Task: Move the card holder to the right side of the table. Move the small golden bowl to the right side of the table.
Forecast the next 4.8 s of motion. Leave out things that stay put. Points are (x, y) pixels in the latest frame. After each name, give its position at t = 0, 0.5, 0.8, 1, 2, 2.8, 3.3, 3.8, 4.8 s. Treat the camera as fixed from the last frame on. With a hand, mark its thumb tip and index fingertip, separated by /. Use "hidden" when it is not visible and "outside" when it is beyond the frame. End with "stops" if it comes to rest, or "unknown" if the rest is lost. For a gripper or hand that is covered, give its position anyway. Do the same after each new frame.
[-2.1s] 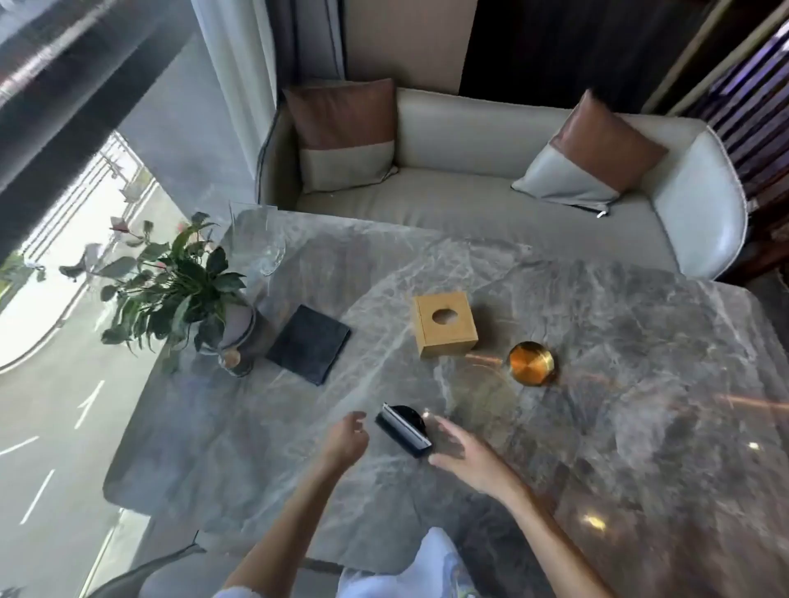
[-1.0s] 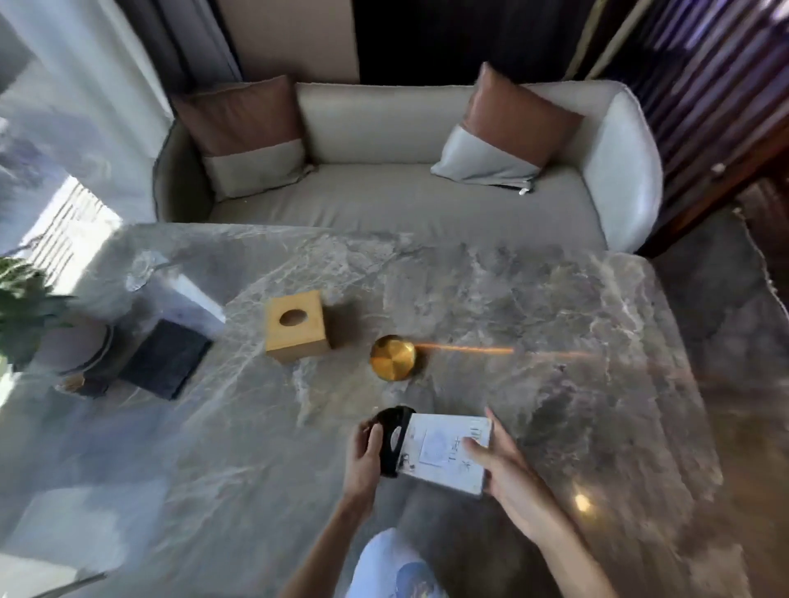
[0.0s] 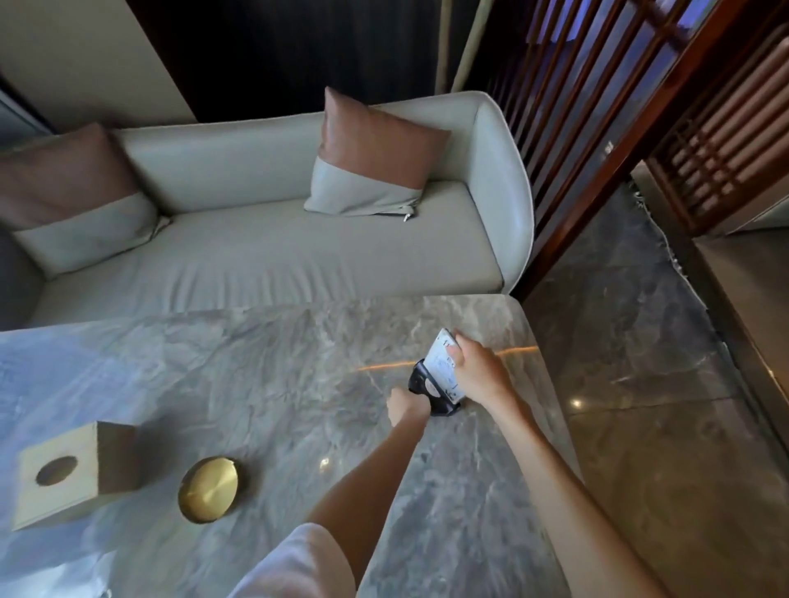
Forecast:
small golden bowl: (210, 488) (210, 488) (210, 488) (210, 488) (213, 487) (334, 542) (497, 541) stops
left hand: (417, 401)/(410, 400) (355, 406)/(362, 393) (191, 500)/(208, 472) outside (162, 496)/(179, 477) (307, 551)/(317, 543) (507, 573)/(492, 549) (426, 558)/(428, 526) outside
right hand: (454, 346)/(453, 331) (431, 352)/(453, 322) (269, 488)/(279, 464) outside/(200, 588) (219, 512)/(246, 494) (350, 577)/(355, 557) (524, 576)/(530, 554) (539, 595)/(535, 571) outside

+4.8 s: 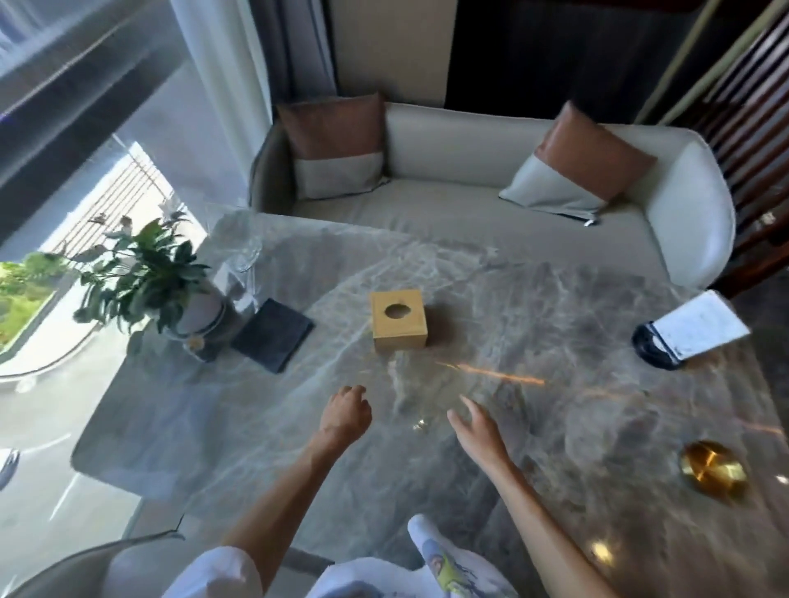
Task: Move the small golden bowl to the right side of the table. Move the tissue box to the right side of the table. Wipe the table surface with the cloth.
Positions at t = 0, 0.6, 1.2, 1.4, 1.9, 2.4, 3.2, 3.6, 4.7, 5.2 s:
tan tissue box: (398, 318) (398, 318) (401, 318) (392, 312) (478, 385) (671, 539) (649, 530) (668, 527) stops
left hand: (363, 403)/(362, 391) (358, 362)/(351, 356) (388, 307)/(380, 319) (374, 294)/(371, 309) (473, 372)/(450, 368) (714, 535)/(665, 501) (633, 507)/(617, 492) (417, 439)/(421, 434) (240, 374)/(248, 380) (239, 326)/(241, 322)
right hand: (450, 413)/(460, 400) (442, 359)/(453, 352) (405, 315)/(405, 322) (399, 304)/(399, 312) (498, 383)/(510, 392) (728, 563)/(736, 577) (713, 576)/(713, 563) (524, 464)/(534, 452) (321, 379)/(334, 368) (268, 344)/(285, 337)

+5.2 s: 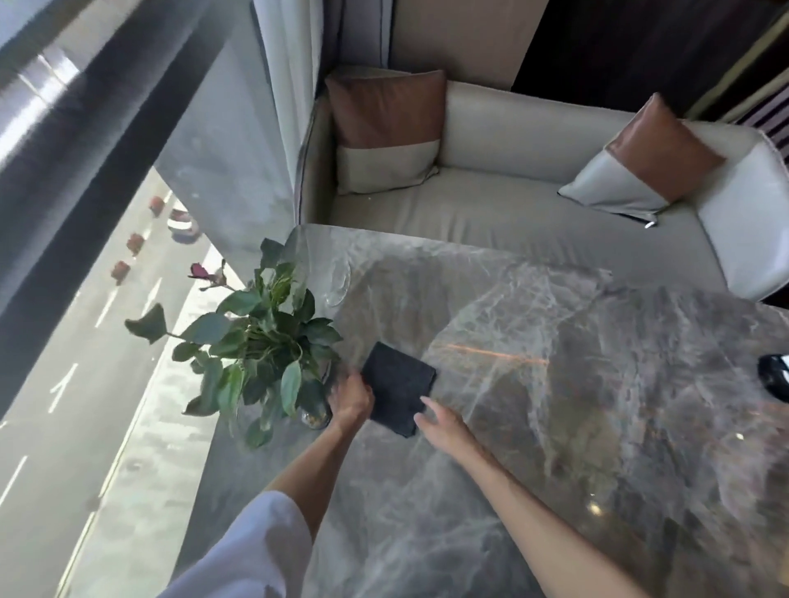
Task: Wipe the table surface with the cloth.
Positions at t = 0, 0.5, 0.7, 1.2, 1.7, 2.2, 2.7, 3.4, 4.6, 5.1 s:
dark folded cloth: (397, 388) (402, 386) (409, 394) (463, 450) (705, 485) (697, 388) (578, 370) (622, 444) (555, 407) (545, 438)
left hand: (366, 387)/(358, 378) (387, 388)/(392, 387) (411, 405)/(420, 399) (517, 473)/(507, 472) (616, 494)/(602, 475) (490, 464)/(461, 444) stops
right hand: (418, 415)/(423, 399) (408, 382)/(409, 384) (409, 374)/(386, 393) unknown

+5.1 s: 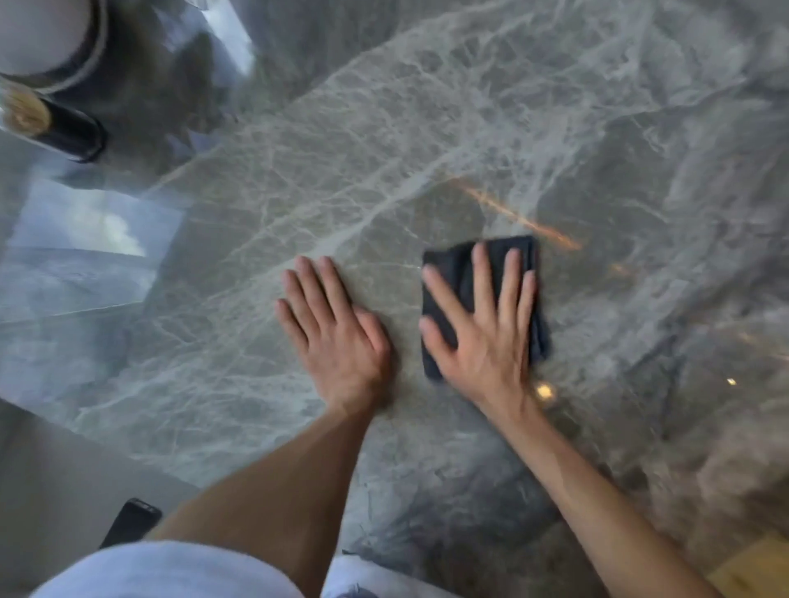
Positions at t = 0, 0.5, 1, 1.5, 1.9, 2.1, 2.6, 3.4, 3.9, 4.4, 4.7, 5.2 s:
dark folded cloth: (481, 306) (486, 360) (523, 374) (530, 388) (478, 357) (634, 308) (647, 339) (464, 181) (587, 274) (611, 354) (583, 418) (443, 370)
left hand: (354, 313)/(316, 267) (355, 314)/(317, 266) (357, 312)/(317, 266) (353, 312)/(315, 267) (353, 310)/(315, 266) (353, 312)/(314, 267) (353, 311)/(314, 267) (351, 312)/(314, 268) (352, 310)/(314, 268) (355, 307)/(315, 265) (314, 378)/(318, 321) (269, 371)/(241, 319)
right hand: (428, 317)/(437, 268) (434, 375)/(434, 329) (482, 404)/(464, 363) (502, 426)/(473, 394) (443, 391)/(428, 345) (582, 317)/(586, 269) (602, 332)/(610, 286) (447, 245)/(447, 205) (562, 238)/(617, 220) (584, 325)/(638, 312) (549, 425)/(563, 380) (400, 403)/(404, 353)

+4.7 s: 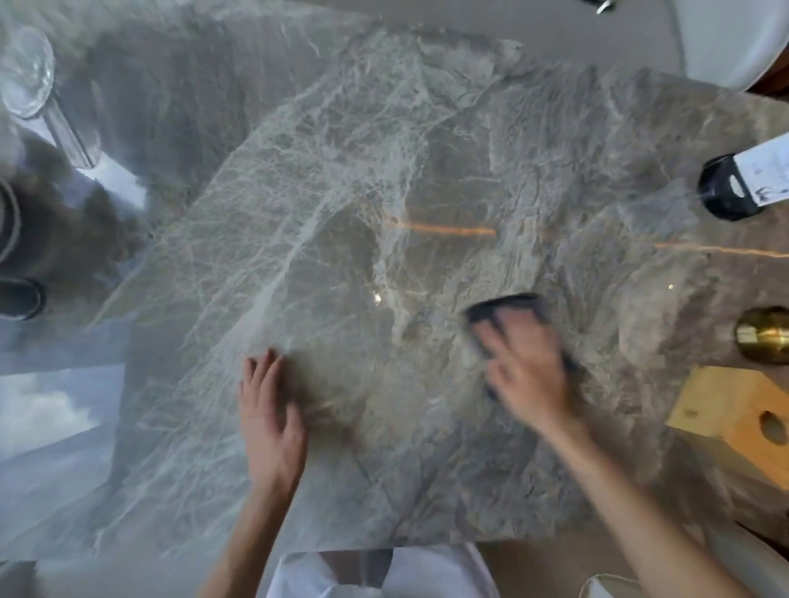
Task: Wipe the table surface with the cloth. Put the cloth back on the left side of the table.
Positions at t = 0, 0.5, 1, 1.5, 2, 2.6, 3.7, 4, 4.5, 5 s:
dark folded cloth: (518, 345) (396, 356) (312, 556) outside (412, 576) (81, 344) (146, 244) stops
left hand: (291, 403)/(278, 360) (255, 421)/(214, 388) (170, 490)/(156, 453) outside outside/(315, 580) outside (73, 333)/(64, 282) (68, 290)/(74, 279) (419, 463)/(397, 449) (436, 495)/(420, 458)
right hand: (495, 362)/(487, 322) (372, 395)/(356, 354) outside outside (630, 493)/(445, 570) (74, 344)/(80, 332) (163, 314)/(168, 265) (282, 277)/(292, 283) (619, 482)/(604, 454) (569, 500)/(553, 469)

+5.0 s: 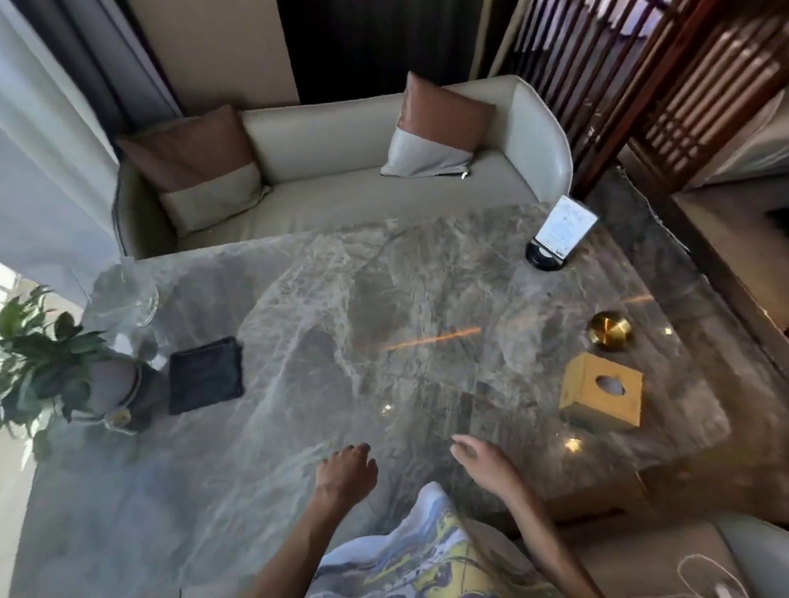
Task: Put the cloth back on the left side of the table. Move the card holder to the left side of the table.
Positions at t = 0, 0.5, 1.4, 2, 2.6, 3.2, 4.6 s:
card holder with black base: (561, 233) (561, 233) (552, 241) (498, 334) (407, 420) (204, 437) (113, 476)
left hand: (372, 459)/(367, 448) (427, 387)/(422, 379) (543, 257)/(552, 247) (467, 345)/(466, 337) (360, 452)/(354, 425) (192, 496)/(179, 484) (55, 495)/(76, 484)
right hand: (452, 446)/(453, 440) (571, 396)/(556, 400) (581, 212)/(580, 218) (542, 299)/(530, 299) (441, 393)/(429, 391) (168, 411)/(169, 412) (130, 452)/(140, 457)

